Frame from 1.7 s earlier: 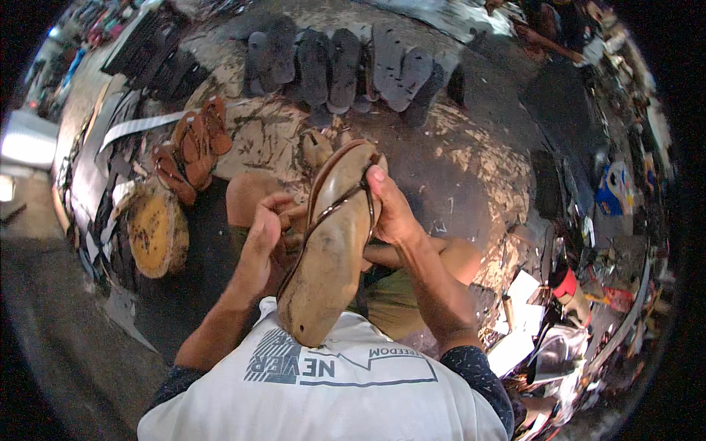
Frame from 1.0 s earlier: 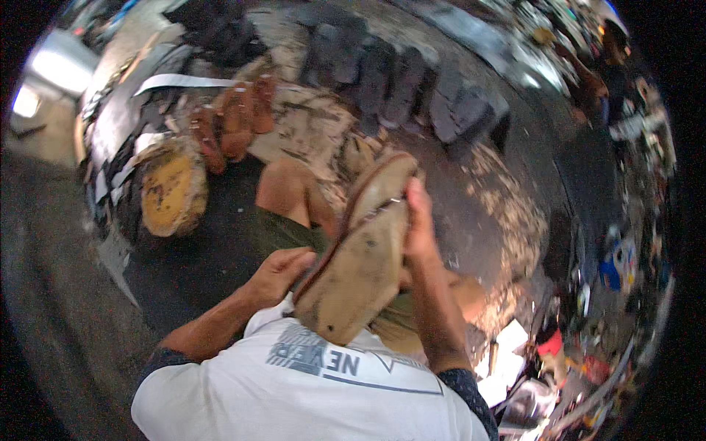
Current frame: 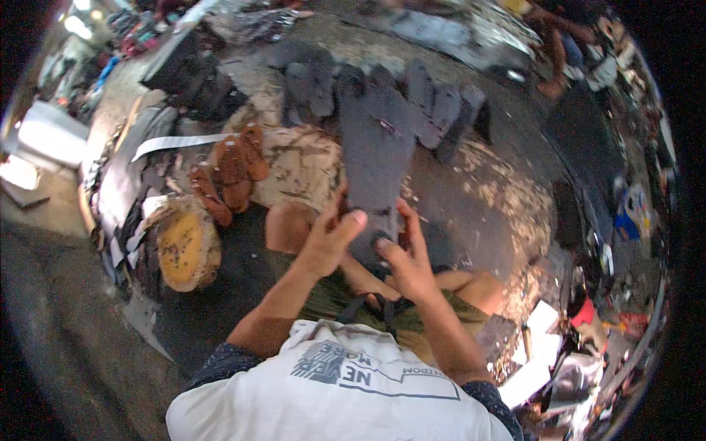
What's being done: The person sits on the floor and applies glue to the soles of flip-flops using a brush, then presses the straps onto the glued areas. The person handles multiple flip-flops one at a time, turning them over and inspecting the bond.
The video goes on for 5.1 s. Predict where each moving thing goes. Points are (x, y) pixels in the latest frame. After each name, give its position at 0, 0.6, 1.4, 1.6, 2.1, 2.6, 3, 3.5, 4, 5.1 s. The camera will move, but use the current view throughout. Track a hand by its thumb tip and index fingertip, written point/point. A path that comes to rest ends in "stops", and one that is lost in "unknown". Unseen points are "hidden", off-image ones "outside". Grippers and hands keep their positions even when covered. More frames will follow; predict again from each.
brown flip-flop with dark sole: (375, 165) (325, 152) (210, 192) (220, 171) (213, 187) stops
wooden shoe last: (362, 197) (354, 178) (402, 198) (402, 198) (402, 198) (402, 198) (402, 198) (374, 217) (341, 210) (362, 238)
brown flip-flop with dark sole: (461, 123) (461, 123) (461, 123) (488, 146) (375, 248) (337, 291) (336, 201) (308, 170) (306, 156) (388, 217)
left hand: (365, 223)/(356, 184) (309, 163)/(313, 137) (199, 167)/(202, 170) (233, 162)/(242, 163) (382, 230)/(385, 213) (375, 239)/(367, 199) (367, 242)/(349, 202) (306, 187)/(302, 179) (234, 119)/(273, 91) (375, 265)/(329, 198)
right hand: (384, 244)/(393, 200) (360, 220)/(385, 185) (449, 154)/(460, 156) (465, 170)/(464, 171) (398, 249)/(398, 234) (387, 248)/(384, 233) (418, 196)/(425, 181) (394, 259)/(401, 242) (352, 272)/(378, 233) (404, 222)/(390, 208)

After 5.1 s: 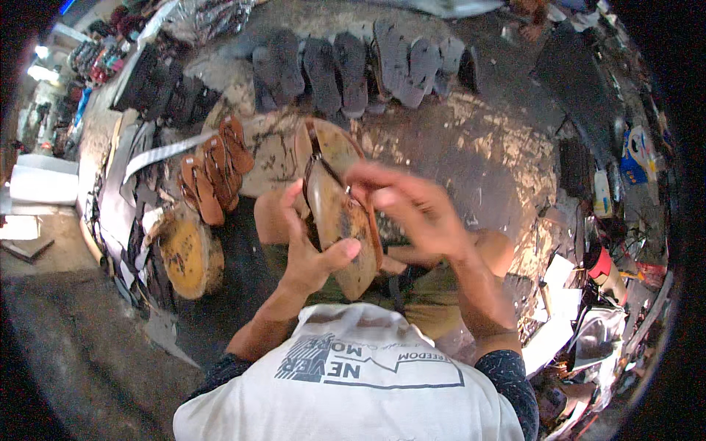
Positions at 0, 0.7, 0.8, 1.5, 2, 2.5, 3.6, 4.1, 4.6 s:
wooden shoe last: (340, 218) (333, 249) (359, 239) (347, 256) (354, 237) (329, 196) (329, 152) (404, 165) (404, 165)
brown flip-flop with dark sole: (344, 198) (353, 230) (368, 217) (329, 232) (355, 208) (358, 161) (266, 124) (207, 171) (204, 190)
brown flip-flop with dark sole: (470, 69) (470, 69) (470, 69) (470, 69) (470, 69) (470, 69) (470, 69) (470, 69) (419, 89)
left hand: (355, 246)/(298, 183) (344, 297)/(301, 215) (381, 305)/(327, 204) (304, 248)/(325, 244) (359, 275)/(301, 183) (301, 188)/(323, 145) (258, 111)/(266, 114) (216, 154)/(208, 145) (341, 100)/(327, 84)
right hand: (378, 196)/(362, 182) (401, 242)/(377, 256) (416, 190)/(378, 198) (384, 171)/(349, 166) (369, 158)/(353, 172) (381, 231)/(340, 200) (359, 176)/(370, 165) (480, 95)/(478, 102) (421, 136)/(419, 131)

